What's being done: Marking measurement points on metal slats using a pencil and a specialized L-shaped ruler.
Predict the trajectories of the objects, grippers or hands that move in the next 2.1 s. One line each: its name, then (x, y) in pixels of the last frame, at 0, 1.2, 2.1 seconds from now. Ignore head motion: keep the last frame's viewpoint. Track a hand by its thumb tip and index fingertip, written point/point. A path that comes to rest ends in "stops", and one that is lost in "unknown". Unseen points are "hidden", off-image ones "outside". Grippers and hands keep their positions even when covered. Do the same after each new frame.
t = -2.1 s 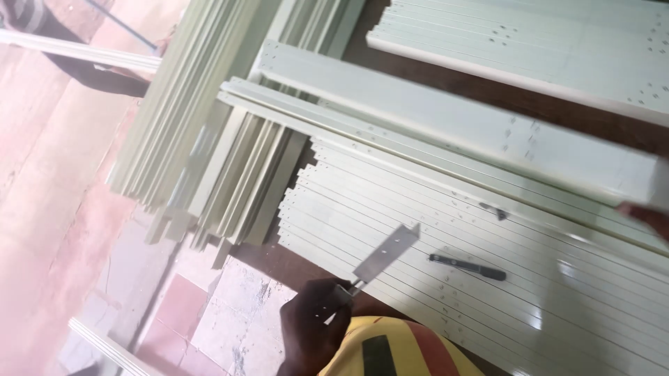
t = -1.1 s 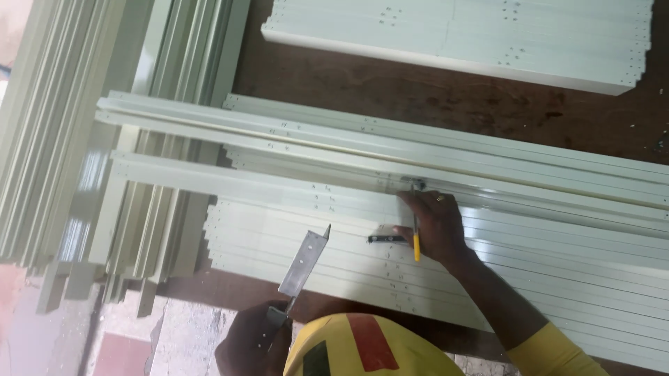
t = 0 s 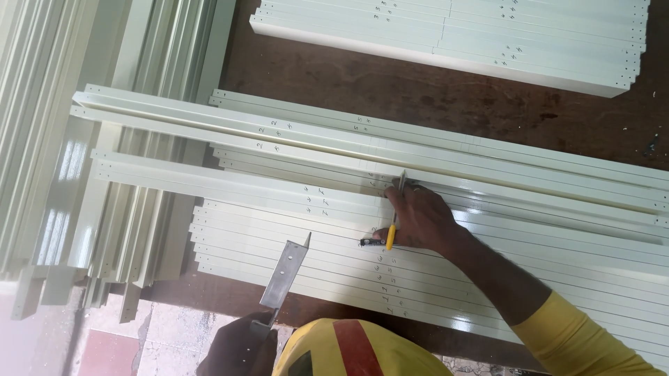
pen with yellow cap: (396, 214) (416, 206) (420, 192)
bunch of long white slats: (371, 158) (368, 151) (394, 150)
right hand: (378, 240)/(391, 190) (387, 220)/(400, 196) (396, 188)/(407, 147)

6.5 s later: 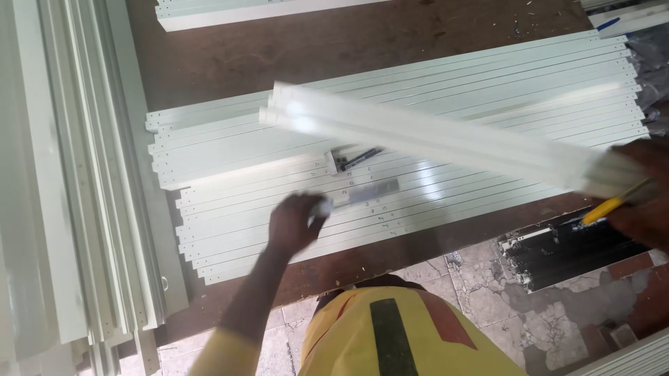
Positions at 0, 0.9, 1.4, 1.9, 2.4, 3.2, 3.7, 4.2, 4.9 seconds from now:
L-shaped metal ruler template: (361, 194) (416, 174) (490, 172) (520, 171) (456, 181) (409, 160) (464, 141) (491, 152) (438, 148)
pen with yellow cap: hidden (447, 203) (507, 210) (536, 213) (477, 171) (456, 179) (505, 177) (525, 164) (475, 162)
black marker: (362, 158) (362, 158) (355, 164) (350, 183) hidden hidden hidden hidden hidden
small metal bracket: (334, 162) (334, 162) (334, 162) (334, 162) (334, 162) (334, 162) (309, 239) (282, 317) (306, 292)
left hand: (324, 214)/(324, 201) (412, 235)/(398, 214) (331, 178)/(327, 170) (333, 214)/(327, 209) (377, 340)/(368, 336) (363, 278)/(352, 275) (309, 156)/(305, 152) (287, 308)/(290, 309) (288, 292)/(292, 290)

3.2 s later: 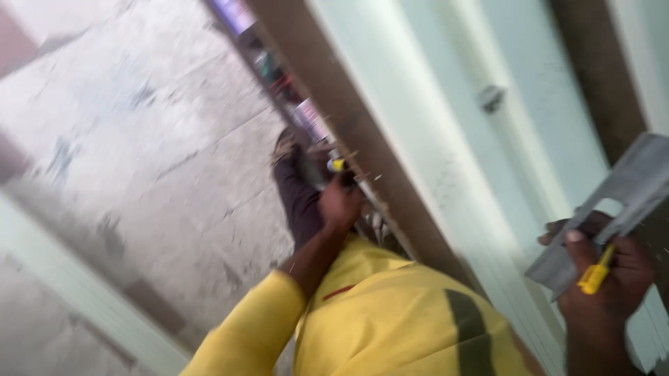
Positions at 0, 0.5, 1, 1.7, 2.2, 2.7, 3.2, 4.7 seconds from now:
L-shaped metal ruler template: (604, 211) (658, 269) (615, 294) (626, 240) (620, 226) (342, 225) (329, 224) (331, 218)
pen with yellow cap: (599, 270) (625, 323) (619, 333) (627, 286) (617, 276) (374, 238) (368, 231) (360, 234)
small metal bracket: (491, 99) (401, 103) (306, 107) (318, 127) (316, 121) hidden hidden hidden
left hand: (354, 188)/(350, 174) (517, 81)/(517, 75) (326, 108)/(319, 114) (319, 104)/(314, 108) (350, 108)/(323, 116) (343, 112)/(321, 121) (343, 111)/(326, 110) (344, 124)/(337, 117)
right hand: (569, 236)/(575, 226) (608, 281)/(616, 272) (606, 292)/(601, 292) (608, 247)/(602, 238) (596, 234)/(593, 228) (365, 213)/(363, 206) (368, 214)/(364, 204) (370, 217)/(370, 204)

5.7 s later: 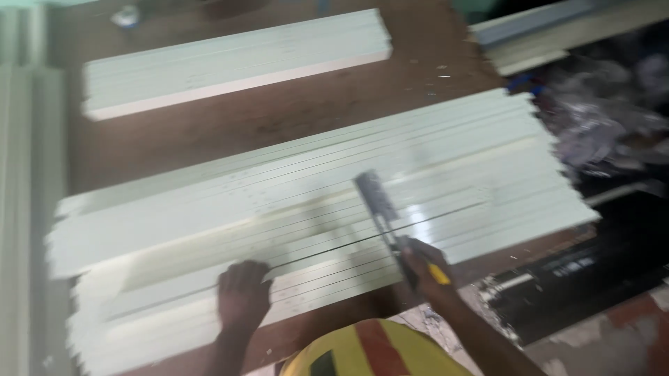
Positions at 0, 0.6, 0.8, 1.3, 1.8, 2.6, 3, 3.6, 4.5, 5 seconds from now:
L-shaped metal ruler template: (385, 219) (300, 288) (303, 292) (306, 293) (317, 299) (336, 281) (335, 280) (336, 277) (340, 266) (338, 269)
pen with yellow cap: (433, 269) (349, 303) (340, 290) (346, 289) (368, 267) (431, 309) (406, 327) (403, 312) (389, 314) (390, 311)
short white metal slat: (308, 265) (308, 286) (310, 289) (312, 291) (328, 289) (339, 272) stops
left hand: (270, 280)/(265, 269) (278, 310)/(249, 285) (282, 310)/(271, 293) (281, 310)/(275, 294) (306, 322)/(311, 290) (329, 305)/(340, 291) (323, 304)/(335, 293) (322, 303)/(337, 289) (332, 328)/(304, 273) (333, 327)/(304, 271)
right hand: (407, 251)/(401, 244) (334, 284)/(328, 270) (327, 293)/(320, 273) (333, 290)/(326, 274) (353, 266)/(337, 263) (367, 288)/(366, 276) (347, 283)/(352, 283) (344, 304)/(345, 298) (329, 318)/(327, 308) (345, 305)/(341, 305)

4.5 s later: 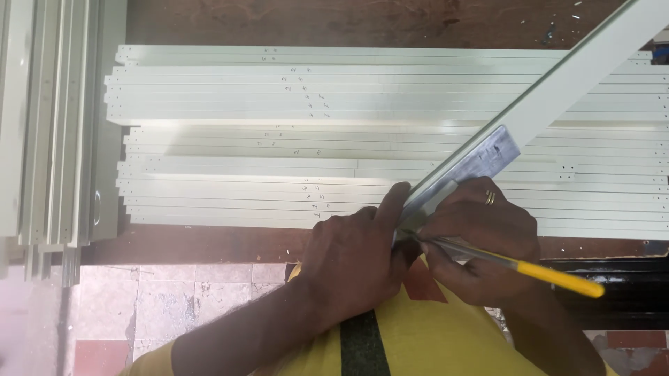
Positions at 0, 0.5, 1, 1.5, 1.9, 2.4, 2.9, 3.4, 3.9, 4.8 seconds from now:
L-shaped metal ruler template: (444, 191) (440, 193) (437, 197) (435, 199) (445, 188) (418, 196) (360, 182) (423, 152) (377, 165) (403, 194)
pen with yellow cap: (507, 263) (501, 260) (533, 252) (521, 262) (502, 275) (549, 243) (452, 232) (455, 195) (424, 199) (477, 203)
short white metal slat: (439, 193) (417, 193) (414, 201) (416, 211) (412, 210) (375, 234) (376, 203) (444, 229) stops
short white metal slat: (355, 168) (355, 168) (355, 168) (355, 168) (355, 168) (355, 168) (355, 168) (355, 168) (372, 171) (410, 195)
left hand: (414, 251)/(397, 185) (413, 251)/(396, 183) (413, 248)/(392, 188) (409, 250)/(391, 189) (407, 249)/(393, 189) (384, 244)/(383, 188) (328, 198)/(332, 182) (384, 195)/(385, 154) (309, 177)/(308, 166) (378, 223)/(405, 182)
right hand: (422, 241)/(429, 231) (441, 234)/(440, 233) (469, 202)/(468, 199) (454, 208)/(452, 203) (422, 233)/(429, 226) (485, 196)/(488, 186) (425, 205)/(430, 192) (405, 187)/(408, 162) (410, 181)/(394, 162) (430, 199)/(431, 169)

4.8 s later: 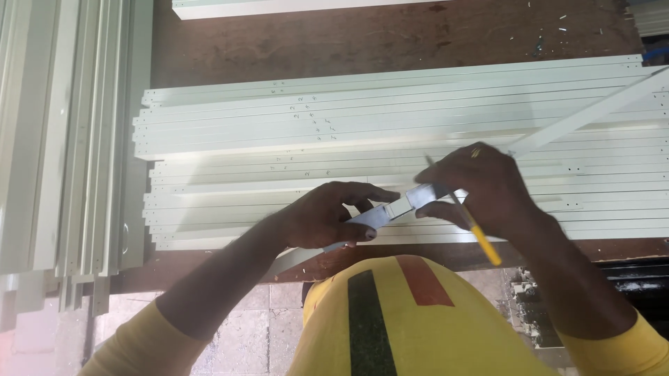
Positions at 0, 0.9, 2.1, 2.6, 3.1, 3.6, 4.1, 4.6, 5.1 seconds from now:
L-shaped metal ruler template: (395, 209) (405, 193) (416, 186) (415, 186) (412, 187) (418, 191) (420, 182) (413, 184) (410, 188)
pen with yellow cap: (464, 213) (523, 219) (475, 239) (489, 235) (473, 238) (499, 234) (482, 250) (505, 223) (489, 222)
short white metal slat: (398, 208) (400, 195) (410, 187) (409, 188) (406, 186) (415, 191) (428, 178) (418, 182) (414, 183)
left hand: (374, 237)/(397, 198) (392, 224)/(403, 182) (401, 218)/(409, 177) (401, 217)/(408, 175) (399, 217)/(407, 176) (404, 220)/(408, 180) (395, 205)/(416, 179) (391, 206)/(413, 181) (388, 205)/(410, 186)
right hand: (421, 212)/(418, 184) (434, 195)/(428, 168) (439, 203)/(441, 207) (437, 205)/(441, 207) (421, 214)/(427, 217) (437, 211)/(443, 215) (429, 225)/(433, 230) (452, 205)/(455, 206) (455, 185)/(457, 189)

